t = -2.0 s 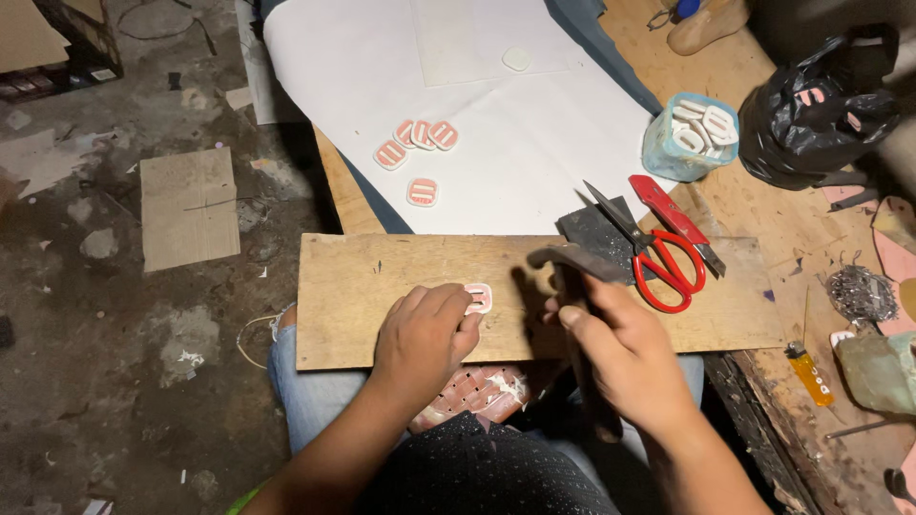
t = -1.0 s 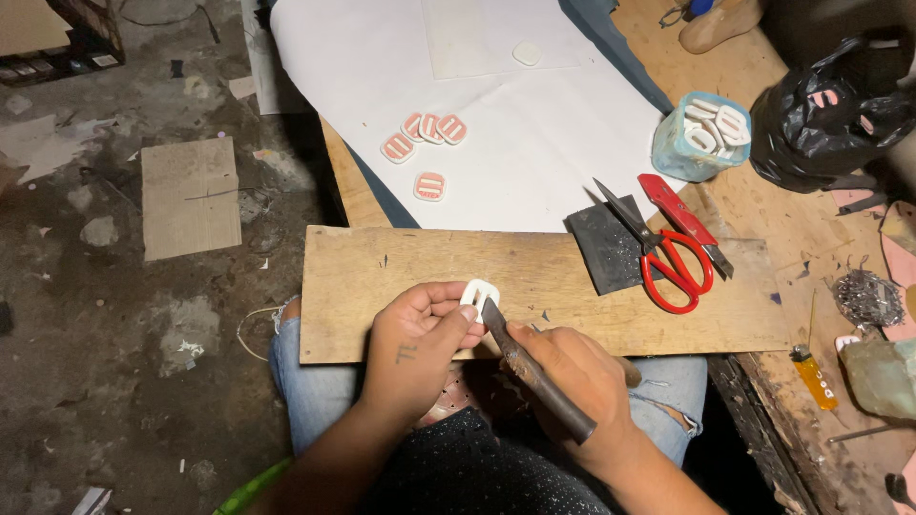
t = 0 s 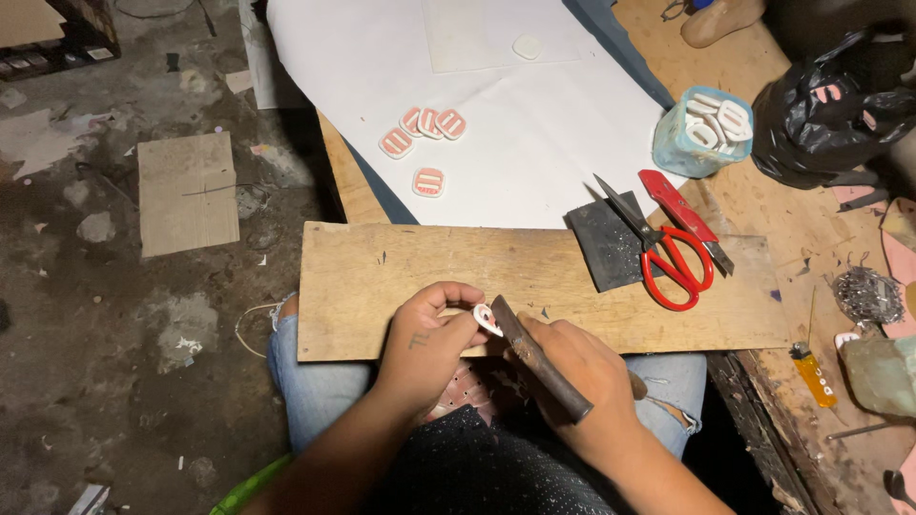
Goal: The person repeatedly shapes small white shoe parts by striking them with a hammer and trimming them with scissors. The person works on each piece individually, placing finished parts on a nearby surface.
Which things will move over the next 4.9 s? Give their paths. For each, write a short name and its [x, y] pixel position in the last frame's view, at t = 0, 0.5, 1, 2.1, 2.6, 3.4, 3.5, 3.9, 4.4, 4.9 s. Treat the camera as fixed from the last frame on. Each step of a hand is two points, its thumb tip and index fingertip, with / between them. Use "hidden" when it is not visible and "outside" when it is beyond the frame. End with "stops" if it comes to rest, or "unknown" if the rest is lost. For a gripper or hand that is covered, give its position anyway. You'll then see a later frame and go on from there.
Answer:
wooden-handled hammer: [544, 363] [571, 363] [545, 376] [519, 298] [513, 300] [578, 311] [594, 303] [565, 313] [552, 325] [525, 375]
small white and pink buckle: [487, 318] [486, 307] [498, 314] [467, 295] [465, 293] [479, 296] [480, 295] [470, 306] [463, 325] [457, 313]
left hand: [479, 315]/[483, 298] [467, 319]/[471, 311] [474, 327]/[485, 320] [456, 334]/[464, 314] [456, 334]/[464, 320] [484, 325]/[476, 303] [482, 322]/[478, 294] [470, 313]/[474, 294] [462, 328]/[478, 318] [457, 316]/[467, 308]
right hand: [517, 365]/[521, 318] [528, 356]/[539, 323] [515, 380]/[514, 335] [497, 314]/[497, 284] [493, 320]/[486, 290] [588, 329]/[596, 276] [578, 333]/[590, 290] [548, 336]/[545, 337] [532, 343]/[528, 326] [507, 387]/[504, 342]

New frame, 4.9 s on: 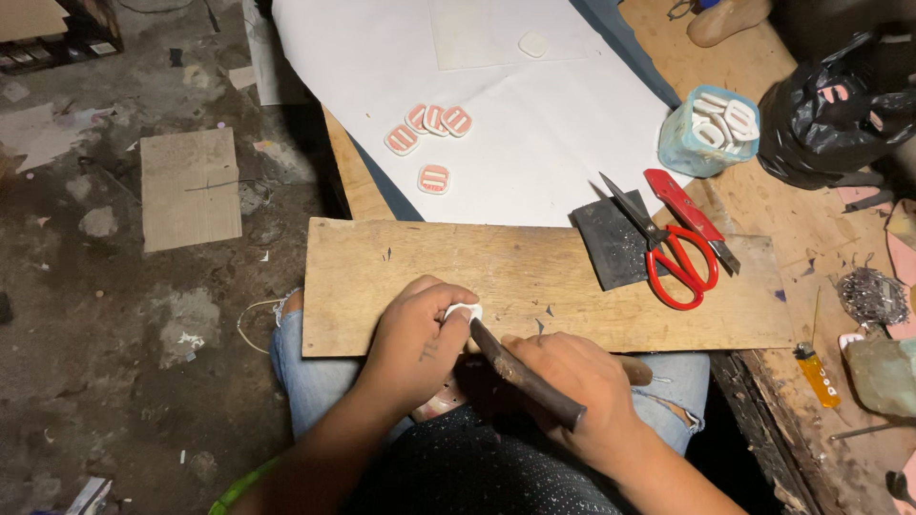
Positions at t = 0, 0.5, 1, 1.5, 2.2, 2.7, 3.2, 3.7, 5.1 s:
wooden-handled hammer: [532, 375] [552, 341] [533, 374] [551, 283] [526, 295] [551, 291] [529, 284] [529, 280] [569, 296]
small white and pink buckle: [464, 312] [482, 313] [473, 299] [476, 291] [473, 289] [473, 291] [472, 293] [474, 294] [739, 107]
left hand: [464, 315]/[474, 307] [465, 320]/[477, 310] [459, 303]/[462, 292] [465, 318]/[465, 300] [461, 310]/[465, 305] [460, 311]/[465, 304] [462, 317]/[464, 308] [479, 320]/[469, 306] [490, 246]/[471, 248]
right hand: [515, 386]/[513, 342] [528, 352]/[529, 327] [515, 379]/[518, 354] [525, 306]/[532, 287] [507, 314]/[500, 276] [527, 311]/[526, 272] [506, 303]/[502, 269] [524, 295]/[518, 246] [750, 99]/[757, 101]

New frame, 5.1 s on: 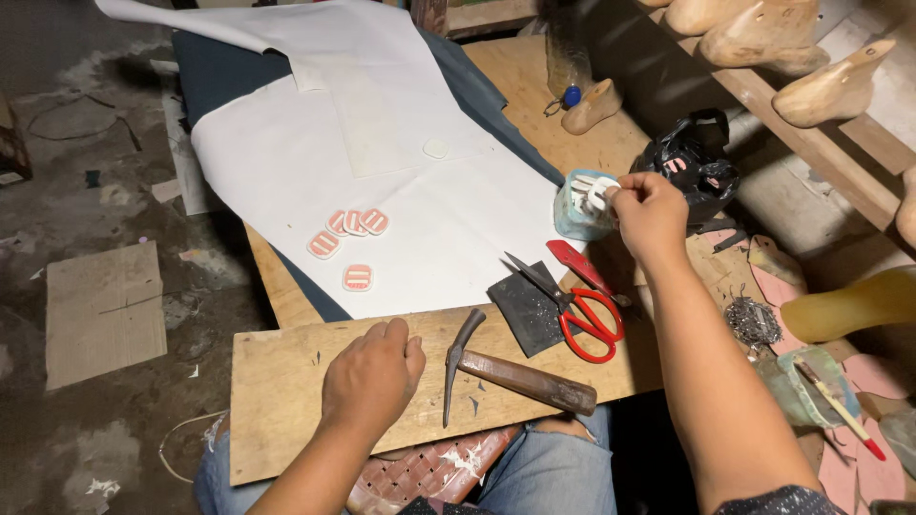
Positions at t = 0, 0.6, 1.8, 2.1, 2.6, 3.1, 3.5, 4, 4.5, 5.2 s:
small white and pink buckle: [604, 193] [577, 182] hidden hidden hidden hidden hidden hidden hidden hidden
small white and pink buckle: [358, 278] [358, 278] [358, 278] [353, 272] [384, 334] [392, 361] [384, 359] [381, 359] [377, 363] [399, 372]
red-handled scissors: [567, 305] [567, 305] [567, 305] [567, 305] [567, 305] [567, 305] [561, 315] [464, 444] [461, 443] [547, 314]
left hand: [415, 342]/[398, 347] [410, 337]/[394, 342] [393, 333]/[383, 334] [348, 322]/[326, 299] [387, 352]/[381, 312] [382, 375]/[382, 358] [374, 376]/[374, 348] [361, 372]/[364, 350] [354, 373]/[355, 353] [389, 402]/[383, 378]
right hand: [610, 187]/[616, 187] [575, 182]/[587, 169] [434, 243]/[436, 233] [350, 280]/[357, 256] [444, 345]/[436, 318] [595, 327]/[599, 304] [577, 351]/[577, 318] [477, 465]/[459, 458] [473, 475]/[472, 465] [575, 318]/[591, 313]

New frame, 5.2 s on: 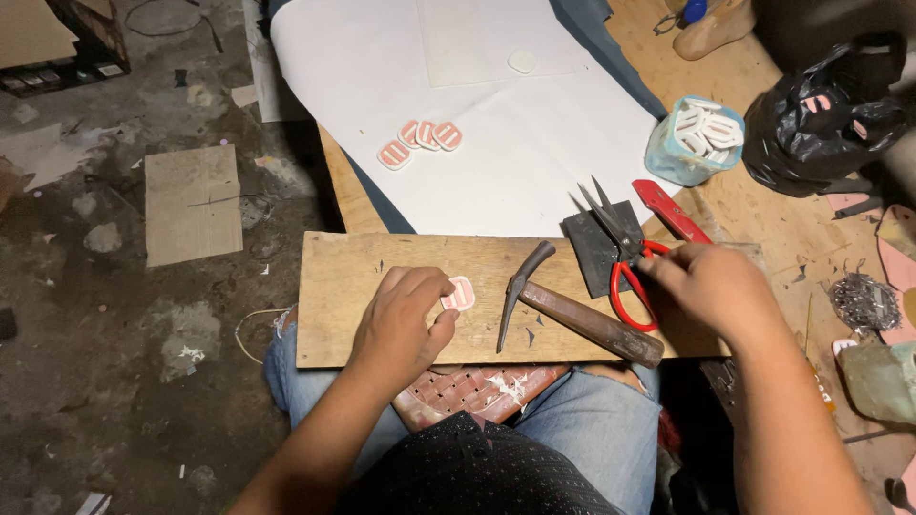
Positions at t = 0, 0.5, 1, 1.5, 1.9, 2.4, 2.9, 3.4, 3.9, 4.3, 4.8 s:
red utility knife: [676, 219] [683, 207] [587, 295] [526, 319] [518, 317] [524, 320] [526, 317] [490, 338] [505, 340] [503, 350] [526, 330]
left hand: [451, 316]/[447, 292] [452, 310]/[446, 287] [452, 309]/[446, 287] [451, 308]/[445, 287] [451, 306]/[443, 291] [451, 306]/[443, 288] [452, 305]/[446, 291] [446, 308]/[443, 284] [446, 302]/[446, 281] [451, 287]/[453, 272] [449, 285]/[454, 266]
right hand: [654, 265]/[671, 263] [679, 231]/[697, 211] [529, 293]/[532, 267] [483, 312]/[482, 289] [476, 308]/[475, 286] [484, 312]/[483, 291] [490, 309]/[489, 289] [466, 317]/[460, 295] [475, 322]/[473, 299] [475, 327]/[476, 309] [494, 313]/[500, 289]

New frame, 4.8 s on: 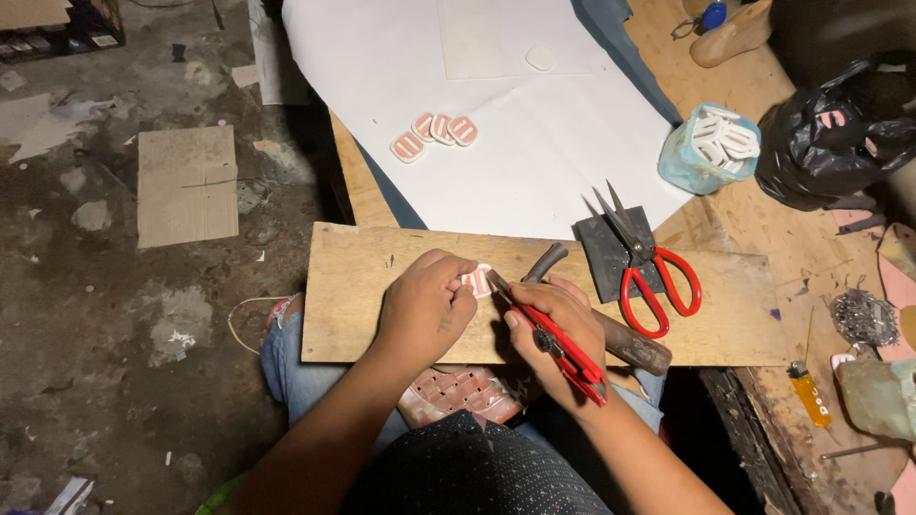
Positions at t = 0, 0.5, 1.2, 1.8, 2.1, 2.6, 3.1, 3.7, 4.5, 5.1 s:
red-handled scissors: [643, 257] [643, 257] [643, 257] [643, 257] [643, 257] [643, 257] [650, 263] [531, 374] [514, 373] [519, 377]
red utility knife: [551, 340] [543, 334] [550, 365] [672, 350] [693, 232] [705, 240] [707, 252] stops
left hand: [465, 287]/[470, 268] [465, 288]/[472, 270] [478, 293]/[481, 279] [472, 295]/[480, 271] [472, 293]/[479, 272] [468, 273]/[468, 269] [455, 286]/[459, 285] [443, 278]/[456, 280] stops
right hand: [510, 318]/[518, 295] [501, 317]/[510, 299] [502, 335]/[511, 318] [606, 301]/[611, 284] [674, 243]/[707, 226] [686, 259]/[712, 241] [658, 298]/[681, 268] [557, 393]/[507, 389] [519, 399]/[503, 396] [520, 405]/[502, 405]

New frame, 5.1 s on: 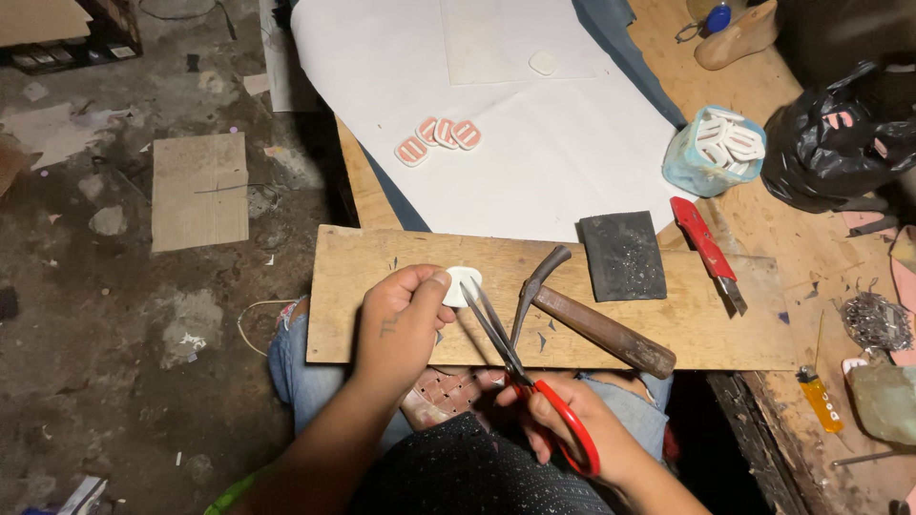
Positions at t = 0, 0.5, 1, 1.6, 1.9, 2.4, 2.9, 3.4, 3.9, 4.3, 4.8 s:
left hand: [443, 279]/[457, 284] [442, 283]/[458, 292] [455, 290]/[458, 263] [436, 273]/[454, 289] [439, 275]/[456, 296] [444, 281]/[447, 287] [441, 280]/[452, 287] [443, 282]/[457, 288] [443, 284]/[454, 283] [439, 281]/[454, 278] [439, 283]/[457, 291]
right hand: [522, 405]/[504, 406] [525, 407]/[514, 405] [544, 398]/[511, 404] [545, 398]/[511, 414] [525, 412]/[515, 406] [526, 413]/[524, 409] [536, 396]/[513, 395] [527, 402]/[522, 395] [522, 402]/[527, 403] [528, 394]/[515, 401] [521, 397]/[512, 400]

